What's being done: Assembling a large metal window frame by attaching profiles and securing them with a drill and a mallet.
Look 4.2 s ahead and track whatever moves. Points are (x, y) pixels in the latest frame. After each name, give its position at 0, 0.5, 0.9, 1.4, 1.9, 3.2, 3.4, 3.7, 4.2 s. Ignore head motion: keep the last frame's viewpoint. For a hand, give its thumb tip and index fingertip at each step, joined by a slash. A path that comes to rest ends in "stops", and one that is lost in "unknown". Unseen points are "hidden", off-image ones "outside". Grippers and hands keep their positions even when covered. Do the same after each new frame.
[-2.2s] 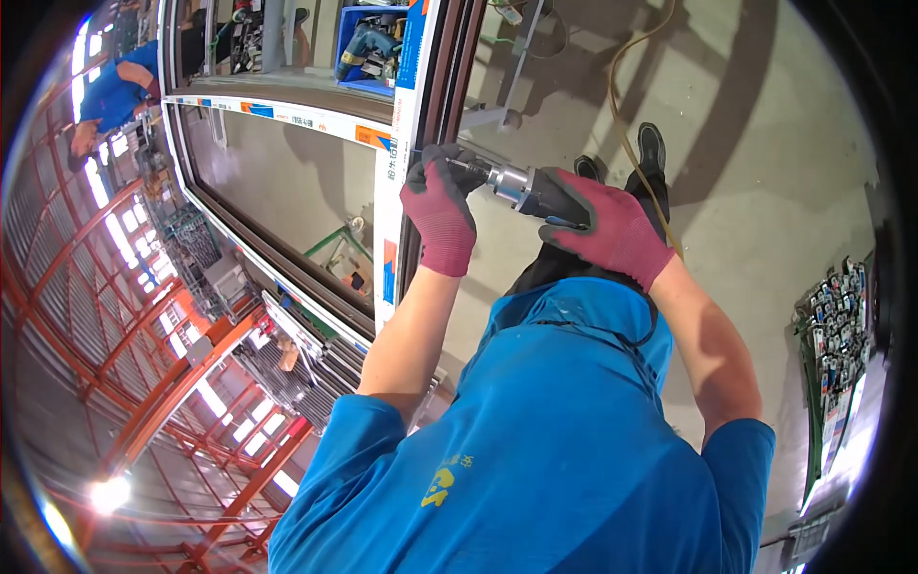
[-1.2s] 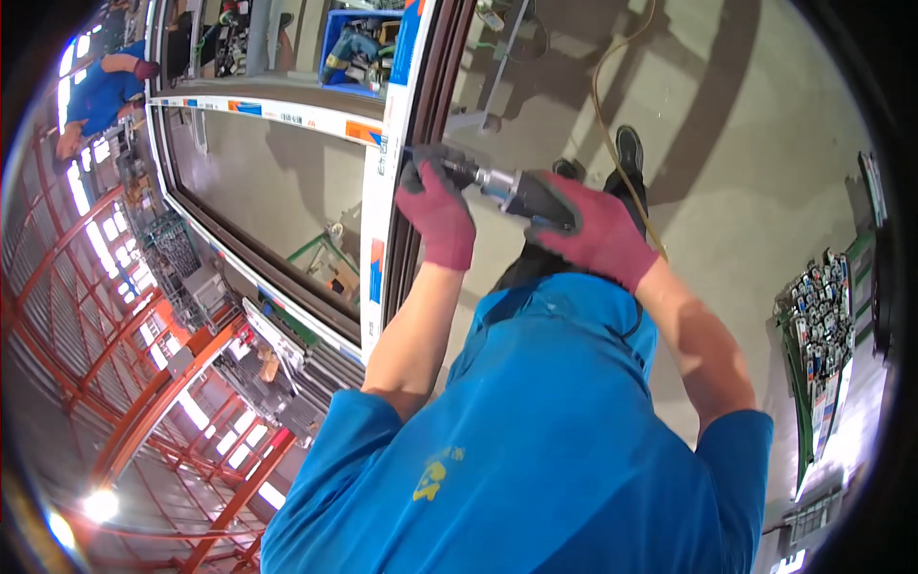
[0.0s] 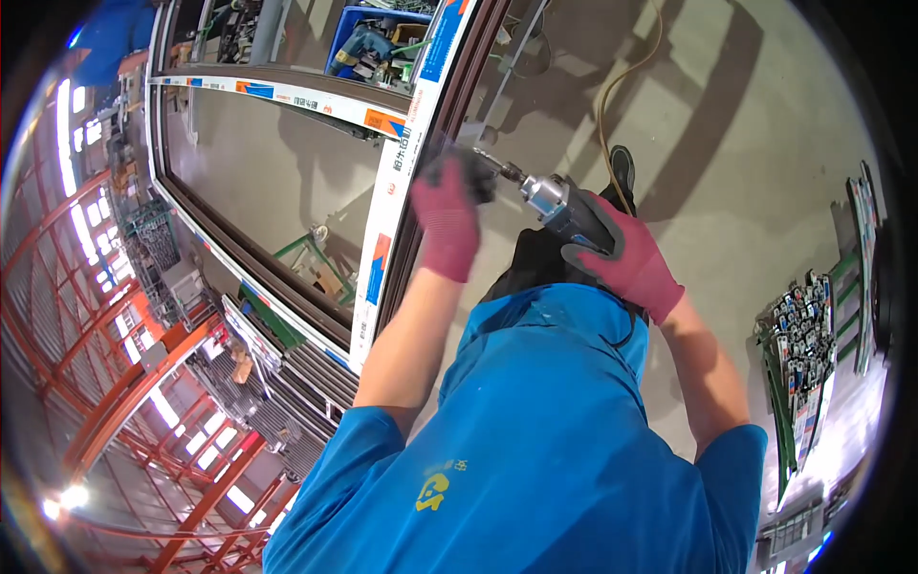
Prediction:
pneumatic screwdriver with air hose: (559, 208) (580, 232) (567, 246) (575, 224) (561, 208) (542, 209) (541, 209) (540, 211) (532, 204)
blue screw: hidden (454, 156) (453, 168) (468, 133) (456, 146) (445, 147) stops
left hand: (461, 155)/(476, 164) (463, 169)/(497, 158) (466, 184)/(497, 175) (432, 189)/(444, 171) (450, 86)/(418, 90) (427, 87)/(412, 83) stops
right hand: (575, 257)/(581, 195) (601, 285)/(608, 214) (584, 299)/(595, 229) (589, 278)/(604, 210) (585, 260)/(593, 195) (567, 262)/(579, 198) (567, 264)/(579, 200) (565, 266)/(578, 200) (556, 261)/(568, 192)

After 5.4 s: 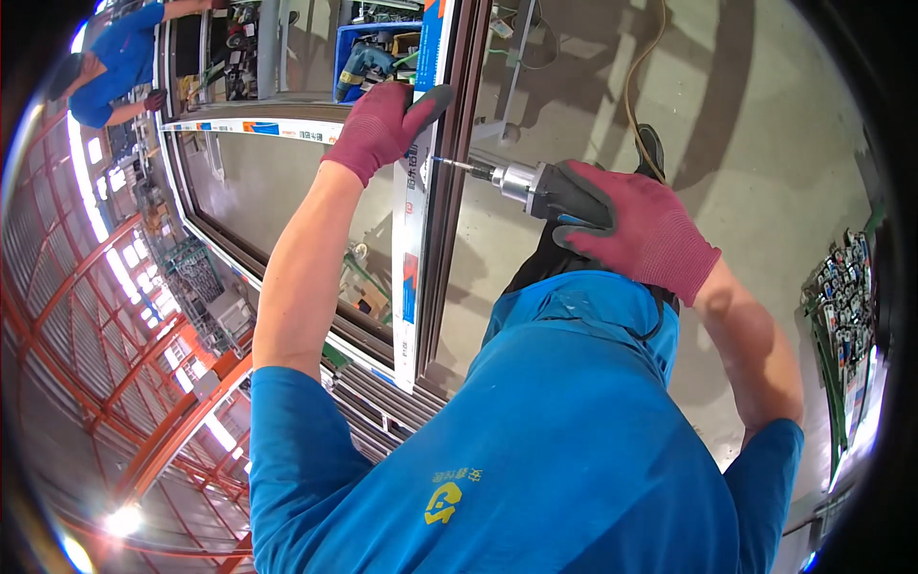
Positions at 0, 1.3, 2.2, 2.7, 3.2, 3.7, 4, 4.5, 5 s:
pneumatic screwdriver with air hose: (539, 189) (604, 212) (587, 236) (584, 210) (587, 203) (580, 192) (576, 185) (574, 176) (562, 168)
blue screw: hidden hidden (452, 177) (462, 161) (472, 146) (462, 141) (459, 140) (470, 144) (463, 141)
left hand: (430, 97)/(412, 97) (336, 133)/(342, 110) (481, 186)/(486, 164) (496, 157)/(505, 145) (498, 159)/(515, 149) (493, 149)/(505, 138) (489, 144)/(501, 134) (431, 178)/(417, 152) (441, 95)/(423, 93)
right hand: (577, 238)/(574, 167) (633, 276)/(624, 197) (615, 304)/(614, 224) (606, 274)/(610, 198) (615, 256)/(614, 188) unknown

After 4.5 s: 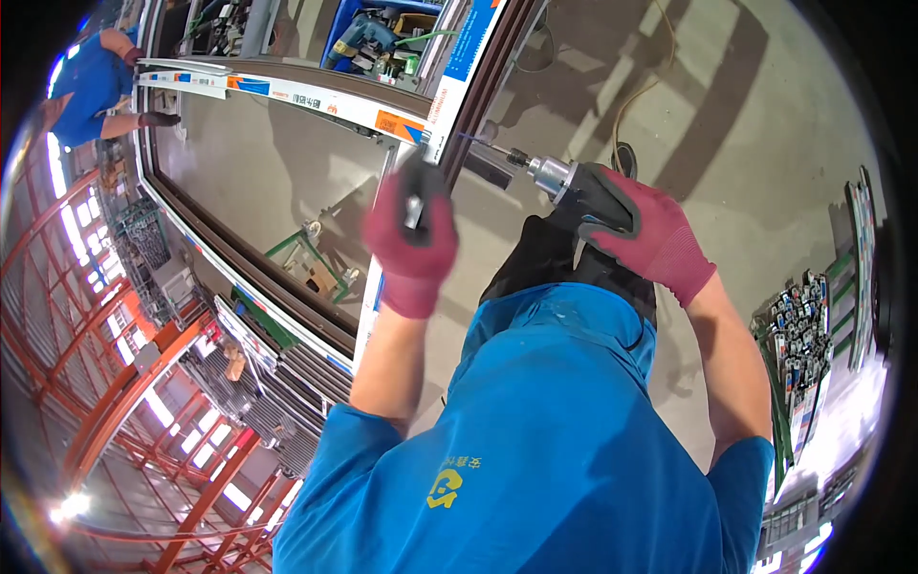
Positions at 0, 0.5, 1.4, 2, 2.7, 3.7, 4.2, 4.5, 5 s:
pneumatic screwdriver with air hose: (568, 187) (556, 177) (633, 176) (602, 47) (443, 0) outside stops
long white profile strip: hidden hidden hidden outside outside (308, 7) outside outside outside
left hand: (434, 168)/(424, 138) (452, 82)/(429, 75) (431, 147)/(399, 147) (423, 156)/(422, 166) (399, 232)/(408, 257) outside (321, 94)/(285, 122) (319, 115)/(290, 141) (321, 118)/(295, 138)
right hand: (595, 236)/(599, 169) (587, 224)/(589, 157) (638, 216)/(643, 166) (593, 19)/(586, 33) outside outside outside outside outside

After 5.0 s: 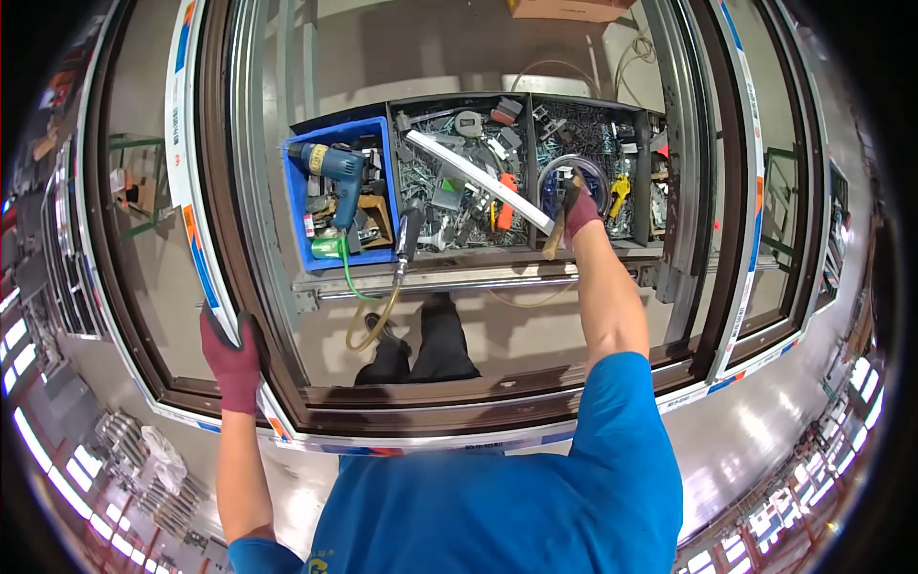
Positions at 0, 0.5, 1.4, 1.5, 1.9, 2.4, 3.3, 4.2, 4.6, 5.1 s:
wooden-handled hammer: (562, 215) (404, 298) (130, 350) (132, 353) (128, 320) (121, 250) (107, 232) (124, 264) (123, 247) (125, 274)
small white profile block: hidden (462, 231) (203, 329) (199, 320) (187, 288) (196, 202) (201, 193) (196, 192) (199, 183) (204, 181)
left hand: (239, 320)/(210, 301) (361, 317)/(320, 256) (191, 336)/(209, 324) (189, 328)/(205, 316) (182, 301)/(197, 292) (188, 208)/(214, 209) (193, 206)/(226, 202) (183, 206)/(224, 198) (190, 199)/(229, 194) (196, 197)/(229, 186)
right hand: (564, 180)/(558, 186) (479, 249)/(471, 223) (226, 252)/(203, 244) (227, 258)/(210, 257) (203, 215)/(198, 215) (194, 162)/(171, 136) (124, 185)/(125, 156) (134, 215)/(131, 194) (132, 198)/(127, 179) (127, 230)/(131, 209)

